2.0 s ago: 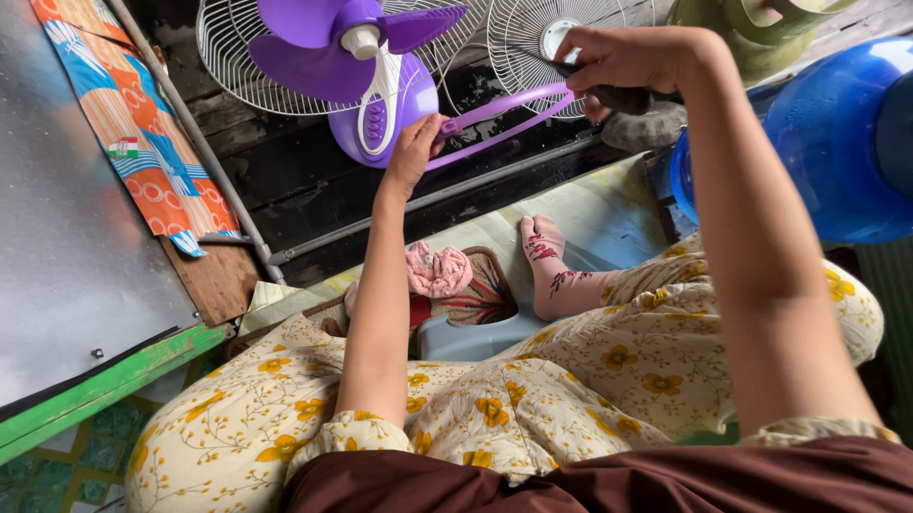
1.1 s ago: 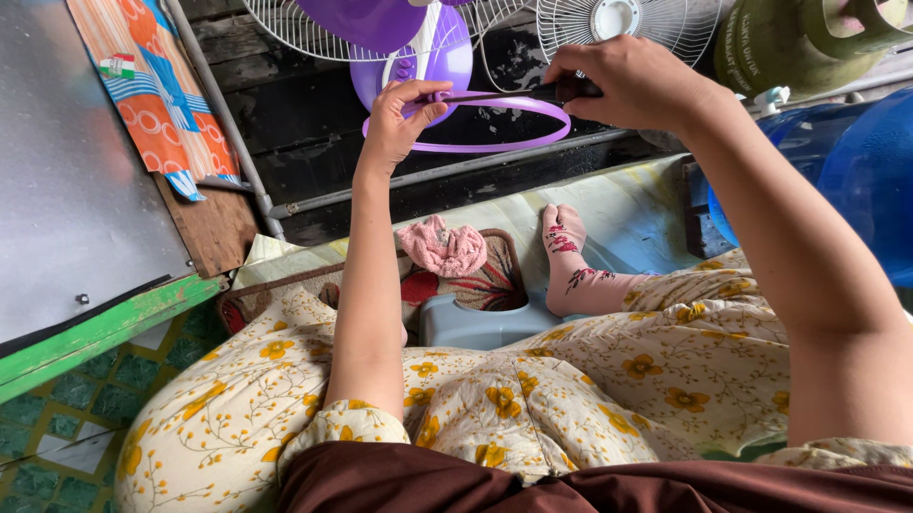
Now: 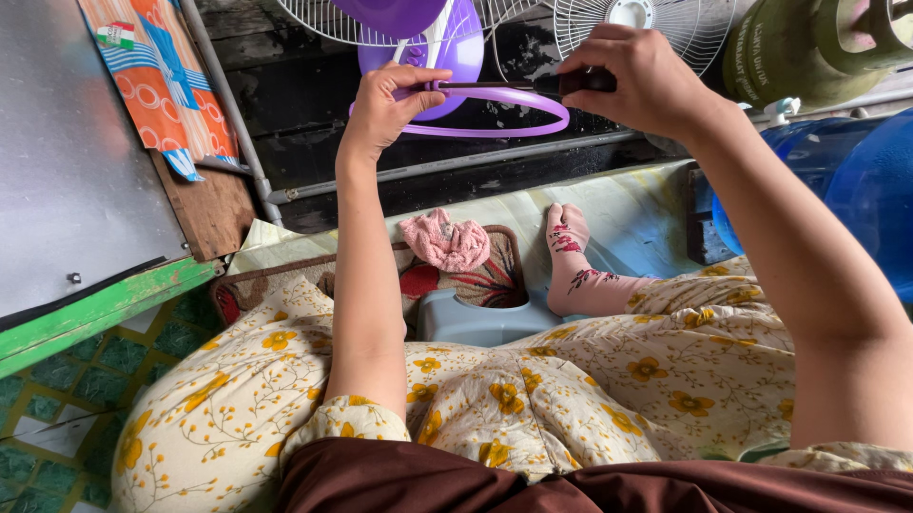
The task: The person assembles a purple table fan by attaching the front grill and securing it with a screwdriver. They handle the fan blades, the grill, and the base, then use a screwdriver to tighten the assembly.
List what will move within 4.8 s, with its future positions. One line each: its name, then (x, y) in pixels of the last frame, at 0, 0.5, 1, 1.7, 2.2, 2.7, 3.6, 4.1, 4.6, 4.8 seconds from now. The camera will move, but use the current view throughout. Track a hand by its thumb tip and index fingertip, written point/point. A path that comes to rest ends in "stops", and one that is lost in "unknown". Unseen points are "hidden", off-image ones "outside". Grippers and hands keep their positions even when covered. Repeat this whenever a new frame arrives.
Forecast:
purple plastic fan rim ring: (461, 111) (453, 114) (455, 112) (444, 114) (443, 113) (440, 116) (433, 117) (430, 113) (431, 110) (422, 109)
dark-handled screwdriver: (536, 84) (535, 85) (534, 85) (526, 83) (522, 76) (519, 81) (509, 76) (516, 77) (520, 71) (514, 69)
left hand: (448, 101)/(448, 75) (445, 102)/(447, 77) (443, 101)/(443, 75) (437, 100)/(436, 74) (434, 97)/(431, 72) (427, 97)/(427, 73) (419, 100)/(418, 76) (430, 98)/(429, 76) (430, 94)/(427, 71) (421, 89)/(421, 63)
right hand: (568, 101)/(562, 69) (582, 99)/(570, 71) (578, 90)/(562, 80) (574, 105)/(570, 60) (571, 99)/(565, 55) (564, 65)/(552, 72) (556, 89)/(551, 64) (572, 90)/(567, 65) (576, 89)/(570, 58) (565, 76)/(552, 64)

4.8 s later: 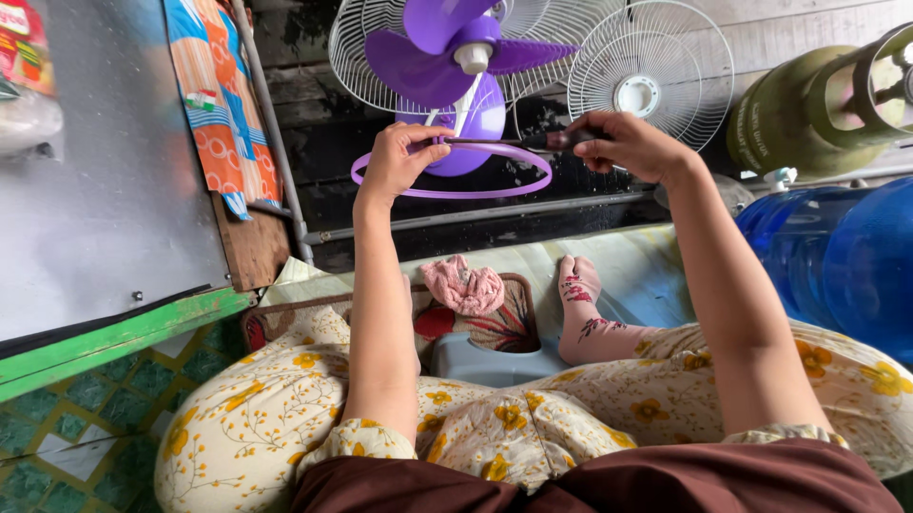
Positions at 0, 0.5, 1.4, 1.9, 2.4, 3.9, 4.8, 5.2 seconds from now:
purple plastic fan rim ring: (451, 170) (444, 172) (448, 169) (446, 173) (445, 170) (479, 145) (493, 53) (490, 39)
dark-handled screwdriver: (531, 141) (525, 139) (525, 141) (521, 135) (530, 128) hidden (514, 191) (514, 191)
left hand: (452, 153)/(453, 133) (448, 161)/(448, 138) (449, 159)/(448, 139) (443, 157)/(442, 138) (442, 142)/(447, 123) (462, 149)/(465, 131) (408, 26)/outside (394, 6)/outside
right hand: (574, 149)/(563, 139) (569, 148)/(565, 136) (571, 154)/(573, 134) (565, 148)/(564, 124) (560, 118)/(558, 137) (530, 182)/(522, 173) (646, 25)/(641, 34) (634, 6)/(632, 14)

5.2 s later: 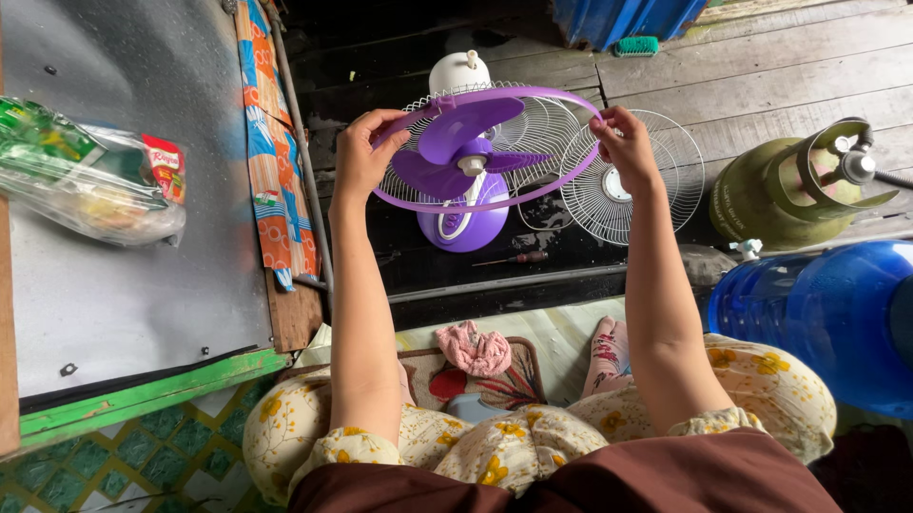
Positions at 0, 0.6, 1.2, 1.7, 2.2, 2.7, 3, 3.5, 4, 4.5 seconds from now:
purple plastic fan rim ring: (482, 148) (484, 157) (483, 156) (481, 153) (481, 160) (484, 171) (485, 171) (486, 182) (491, 185) (497, 186)
left hand: (411, 132)/(408, 116) (416, 133)/(413, 114) (401, 140)/(399, 121) (376, 164)/(370, 146) (383, 185)/(379, 184) (393, 188)/(393, 193) (396, 187)/(399, 193) (398, 199)/(398, 195) (399, 200)/(397, 196) (416, 216)/(410, 209)
right hand: (592, 121)/(592, 126) (588, 136)/(594, 138) (583, 143)/(590, 144) (582, 151)/(589, 154) (570, 171)/(572, 172) (555, 186)/(554, 186) (534, 200)/(535, 193) (511, 207)/(512, 202) (486, 213)/(489, 206) (487, 213)/(493, 206)

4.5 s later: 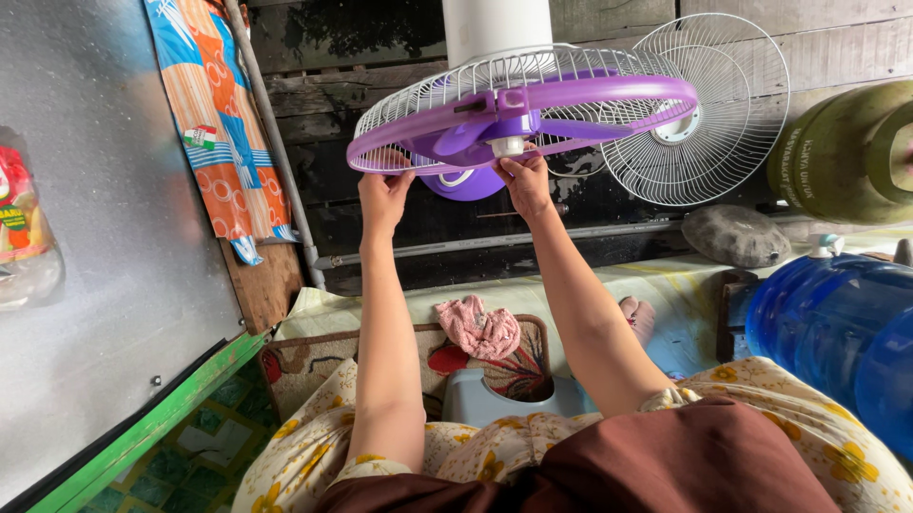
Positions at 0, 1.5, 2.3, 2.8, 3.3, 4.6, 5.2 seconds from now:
purple plastic fan rim ring: (521, 125) (530, 122) (539, 187) (539, 268) (531, 291) (507, 257) (515, 221)
left hand: (412, 170)/(404, 160) (451, 168)/(454, 164) (359, 159)/(356, 157) (413, 110)/(409, 88) (428, 108)/(433, 93) (384, 123)/(382, 112) (349, 133)/(339, 140)
right hand: (503, 158)/(511, 148) (516, 161)/(521, 144) (690, 66)/(694, 54) (614, 68)/(619, 48) (573, 85)/(582, 65) (587, 75)/(597, 65) (669, 80)/(674, 75)

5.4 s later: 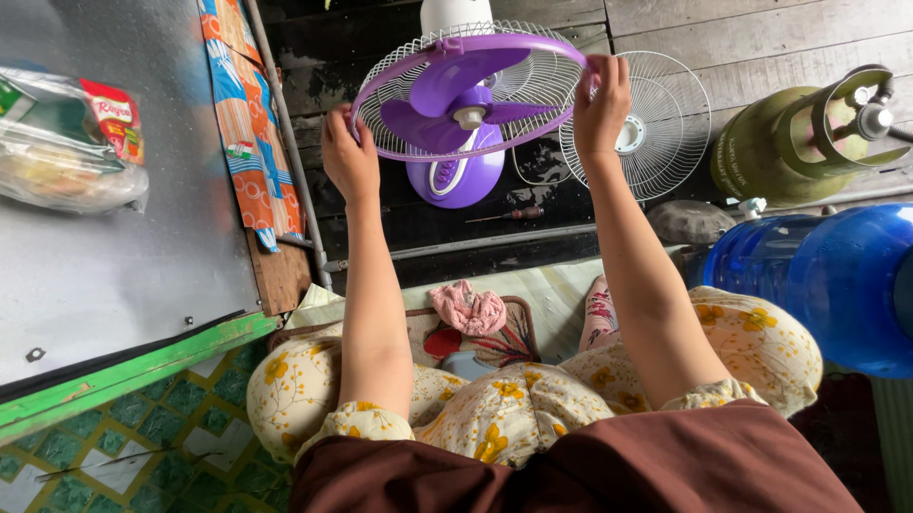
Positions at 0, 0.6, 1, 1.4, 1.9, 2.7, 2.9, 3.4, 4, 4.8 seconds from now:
white wire front fan grill: (629, 131) (629, 131) (629, 131) (629, 131) (629, 131) (629, 131) (629, 131) (652, 125) (655, 137) (527, 162)
left hand: (357, 121)/(349, 114) (364, 140)/(355, 135) (430, 166)/(417, 158) (462, 159)/(454, 155) (474, 161)/(462, 160) (575, 200)/(585, 191) (583, 201)/(596, 189) (637, 160)/(649, 158) (636, 118)/(641, 118) (405, 173)/(415, 167)
right hand: (587, 67)/(589, 62) (582, 102)/(587, 98) (526, 149)/(531, 137) (506, 150)/(510, 143) (512, 153)/(517, 147) (599, 214)/(611, 219) (600, 212)/(610, 212) (629, 198)/(636, 190) (643, 195)/(636, 196) (618, 184)/(587, 171)

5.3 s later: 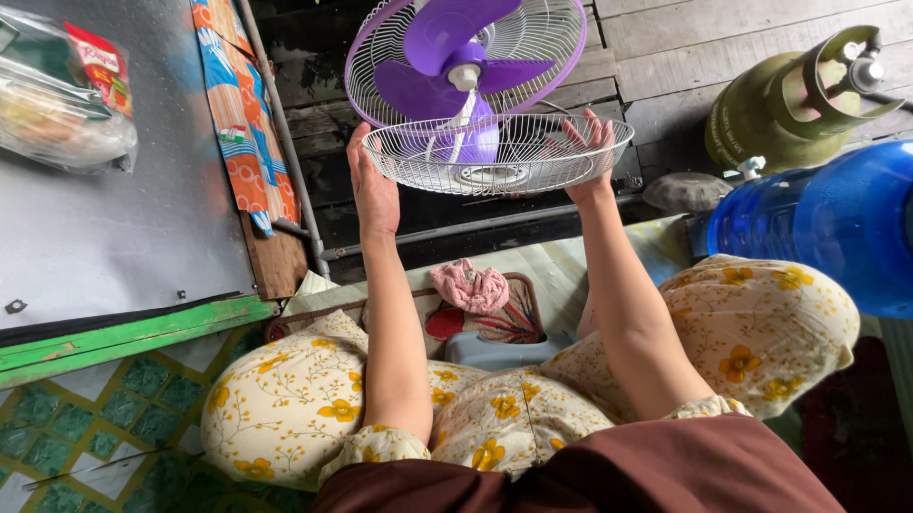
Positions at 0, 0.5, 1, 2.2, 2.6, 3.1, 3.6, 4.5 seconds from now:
white wire front fan grill: (496, 157) (487, 151) (487, 125) (483, 93) (479, 84) (480, 80) (481, 84) (461, 90)
left hand: (360, 150)/(368, 123) (359, 146)/(368, 129) (354, 129)/(365, 116) (357, 109)/(365, 116) (354, 113)/(358, 113) (375, 122)/(365, 111) (375, 126)/(374, 118) (421, 147)/(417, 139)
right hand: (613, 124)/(586, 114) (595, 114)/(574, 109) (597, 88)/(574, 87) (603, 68)/(580, 84) (603, 61)/(576, 74) (582, 84)/(570, 71) (579, 81)/(571, 77) (579, 79)/(567, 78)

